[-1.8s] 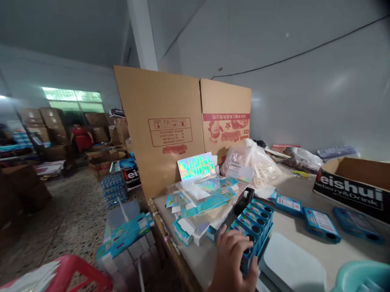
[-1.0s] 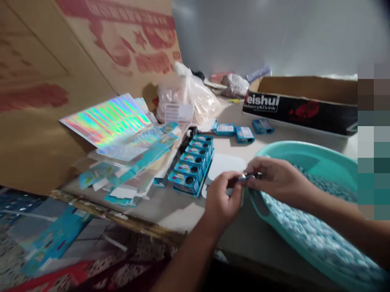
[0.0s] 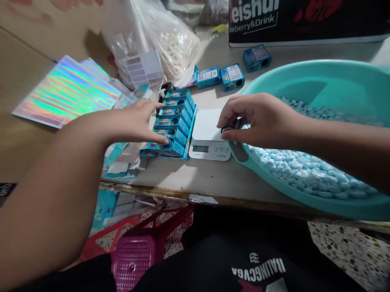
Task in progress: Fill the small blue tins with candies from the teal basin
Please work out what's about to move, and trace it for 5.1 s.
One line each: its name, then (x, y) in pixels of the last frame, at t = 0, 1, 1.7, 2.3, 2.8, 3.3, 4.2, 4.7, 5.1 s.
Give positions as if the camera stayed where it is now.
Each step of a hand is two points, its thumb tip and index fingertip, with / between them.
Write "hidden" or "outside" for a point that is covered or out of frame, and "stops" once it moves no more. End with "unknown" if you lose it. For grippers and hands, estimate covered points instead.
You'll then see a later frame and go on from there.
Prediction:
round blue tin cap: (227, 129) (235, 130) (234, 118) (199, 116) (159, 130) (167, 140) hidden hidden hidden
round blue tin cap: hidden hidden hidden (226, 116) (226, 126) (227, 124) (228, 125) (205, 120) hidden
left hand: (166, 141)/(162, 104) (171, 145)/(171, 110) (224, 141)/(228, 112) (200, 126)/(195, 125) (162, 132)/(167, 133) (166, 143)/(172, 133) (199, 132)/(195, 114) (204, 125)/(200, 128) (166, 118)/(174, 117)
right hand: (222, 137)/(220, 129) (226, 137)/(219, 136) (226, 125)/(238, 115) (225, 119)/(234, 111) (220, 134)/(229, 124) (222, 132)/(227, 125) (220, 134)/(231, 122) (220, 125)/(230, 118) (223, 126)/(230, 123)

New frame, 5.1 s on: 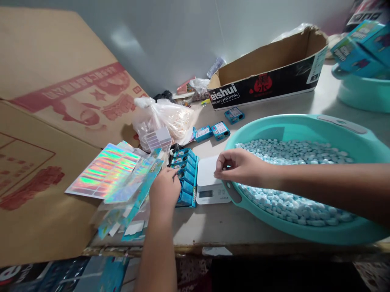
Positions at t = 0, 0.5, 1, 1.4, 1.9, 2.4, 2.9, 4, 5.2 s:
round blue tin cap: hidden hidden hidden hidden hidden (221, 174) (217, 183) (233, 226) hidden
left hand: (175, 174)/(181, 171) (174, 179)/(180, 173) (178, 181)/(184, 175) (178, 180)/(184, 174) (183, 174)/(186, 171) (223, 178)/(214, 165) (214, 189)/(207, 179) (220, 196)/(225, 196) unknown
right hand: (214, 177)/(219, 173) (215, 176)/(219, 173) (216, 175)/(219, 173) (218, 175)/(218, 174) (217, 175)/(217, 172) (219, 164)/(220, 162) (223, 129)/(212, 161) (214, 145)/(219, 163) (215, 153)/(217, 167)

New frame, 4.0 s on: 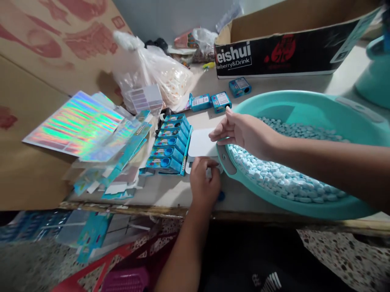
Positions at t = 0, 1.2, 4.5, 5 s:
right hand: (219, 107)/(219, 130) (216, 118)/(216, 135) unknown

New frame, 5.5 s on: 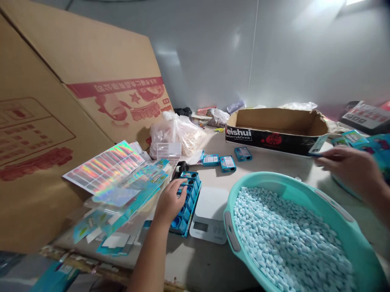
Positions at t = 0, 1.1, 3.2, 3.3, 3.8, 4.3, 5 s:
left hand: (187, 187)/(188, 181) (192, 184)/(194, 173) unknown
right hand: (312, 153)/(317, 161) (235, 200)/(238, 201) (249, 193)/(245, 194) (247, 198)/(244, 198) (243, 208)/(240, 208) stops

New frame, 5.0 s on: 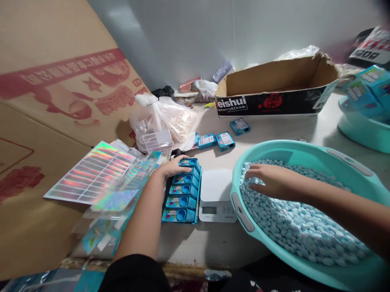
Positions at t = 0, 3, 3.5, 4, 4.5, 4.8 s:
empty teal cardboard display tray: hidden (186, 182) (186, 188) (175, 184) (180, 182) (180, 184)
left hand: (193, 169)/(191, 160) (192, 222)/(205, 213) (186, 219)/(183, 206) (187, 207)/(189, 206) (186, 207)/(184, 207) (187, 207)/(184, 208)
right hand: (250, 185)/(247, 184) (218, 201)/(212, 192) unknown

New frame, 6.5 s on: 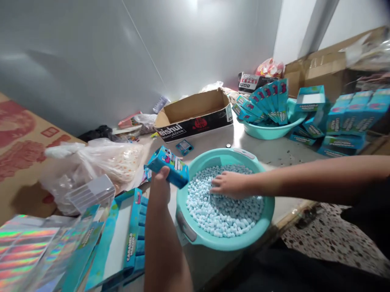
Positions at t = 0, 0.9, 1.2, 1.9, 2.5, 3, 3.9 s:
small blue candy tin: (169, 166) (195, 175) (197, 176) (178, 174) (202, 185) (203, 186) (199, 188)
handful of pale blue candies: hidden hidden hidden (212, 171) (211, 155) (208, 162) (205, 167)
left hand: (167, 162)/(173, 159) (202, 181)/(193, 176) (200, 181)/(197, 169) (185, 176)/(177, 170) (205, 194)/(205, 173) (206, 193)/(206, 173) (204, 192)/(204, 179)
right hand: (224, 195)/(214, 193) (204, 184)/(203, 194) unknown

